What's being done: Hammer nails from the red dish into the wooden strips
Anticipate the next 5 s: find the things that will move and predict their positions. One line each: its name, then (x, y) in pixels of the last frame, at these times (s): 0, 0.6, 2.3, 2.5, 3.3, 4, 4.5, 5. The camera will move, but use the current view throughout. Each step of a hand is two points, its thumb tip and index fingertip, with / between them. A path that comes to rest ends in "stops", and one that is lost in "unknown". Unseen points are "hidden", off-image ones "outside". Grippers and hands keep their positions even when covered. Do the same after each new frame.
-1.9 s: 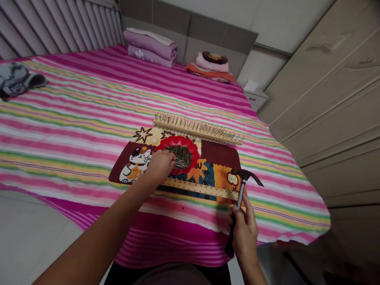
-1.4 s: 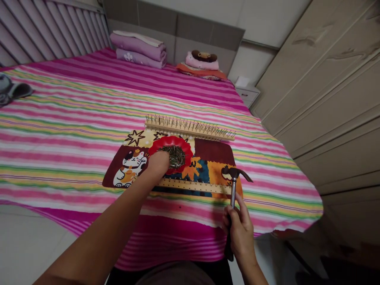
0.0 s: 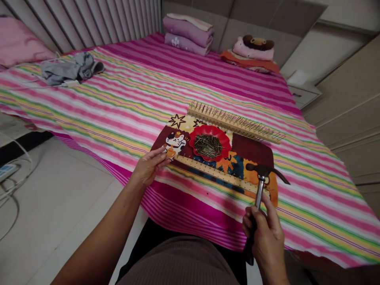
claw hammer: (258, 199) (253, 200) (214, 174) (228, 180) (272, 201) stops
wooden strip with rows of holes: (217, 174) (217, 174) (217, 174) (217, 174) (209, 172) (213, 174) stops
small metal nail: (166, 151) (177, 156) (183, 158) hidden hidden hidden hidden hidden
left hand: (167, 155)/(165, 150) (179, 158)/(176, 157) (181, 160)/(182, 160) (178, 160)/(177, 157) (171, 161)/(172, 153) (202, 150)/(202, 150) (202, 145)/(201, 148) (205, 147)/(204, 146)
right hand: (252, 203)/(263, 192) (249, 203)/(257, 193) (215, 190)/(213, 169) unknown

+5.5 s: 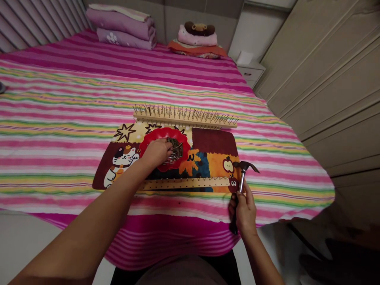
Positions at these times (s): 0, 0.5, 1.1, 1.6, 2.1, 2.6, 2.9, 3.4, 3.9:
left hand: (171, 152)/(169, 151) (160, 149)/(163, 149) (153, 154)/(155, 154) (160, 155)/(163, 155) (169, 161)/(168, 157) (170, 161)/(168, 161) (164, 155)/(161, 156) (158, 152)/(156, 154) (154, 147)/(160, 144)

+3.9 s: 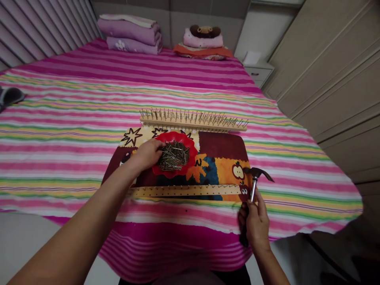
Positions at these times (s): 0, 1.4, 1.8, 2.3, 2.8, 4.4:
claw hammer: (252, 196) (252, 197) (252, 197) (253, 197) (252, 196) (159, 217)
small metal nail: hidden (141, 162) (117, 194) (110, 202) (126, 198) (137, 191)
left hand: (160, 152)/(166, 149) (142, 168)/(143, 162) (112, 201)/(115, 190) (108, 213)/(108, 200) (126, 202)/(125, 199) (135, 193)/(137, 193)
right hand: (247, 198)/(254, 188) (247, 200)/(254, 186) (246, 199)/(252, 187) (245, 200)/(252, 188) (244, 200)/(253, 187) (164, 233)/(159, 207)

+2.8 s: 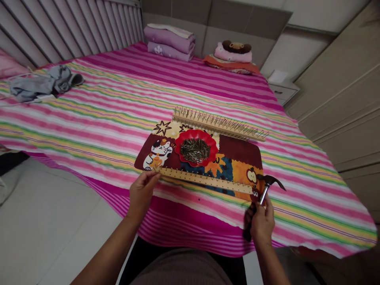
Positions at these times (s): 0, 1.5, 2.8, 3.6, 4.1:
claw hammer: (262, 198) (188, 189) hidden (268, 190) (268, 190)
left hand: (160, 174)/(157, 173) (164, 171)/(164, 172) (162, 172)/(162, 171) (183, 143)/(183, 145) (181, 137)/(183, 135)
right hand: (255, 199)/(264, 191) (192, 200)/(187, 183) unknown

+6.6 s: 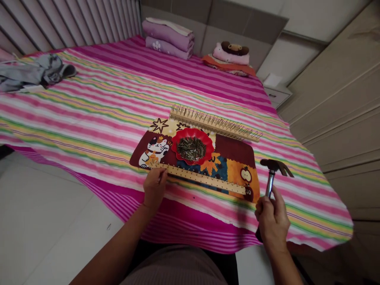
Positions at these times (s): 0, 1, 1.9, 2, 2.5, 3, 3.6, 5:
claw hammer: (268, 190) (184, 189) (255, 182) stops
small metal nail: hidden hidden hidden hidden hidden hidden (163, 146) (164, 174)
left hand: (165, 171)/(166, 172) (166, 173)/(168, 171) (172, 148)/(173, 144) (180, 142)/(181, 141) (193, 136)/(193, 137) (203, 137)/(200, 137) (167, 148)/(161, 148) (166, 174)/(160, 173)
right hand: (265, 197)/(271, 185) (190, 200)/(183, 182) (254, 184)/(256, 177) stops

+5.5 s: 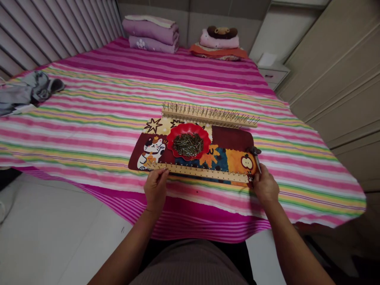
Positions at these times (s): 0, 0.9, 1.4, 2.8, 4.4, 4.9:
claw hammer: (259, 168) (204, 186) (191, 182) (261, 167) stops
left hand: (167, 171)/(167, 170) (169, 172)/(170, 172) (169, 172)/(171, 171) (184, 152)/(188, 138) (171, 129)/(173, 128) (204, 148)/(197, 136)
right hand: (257, 170)/(259, 164) (210, 198)/(204, 182) (194, 196)/(187, 177) (261, 172)/(262, 165) stops

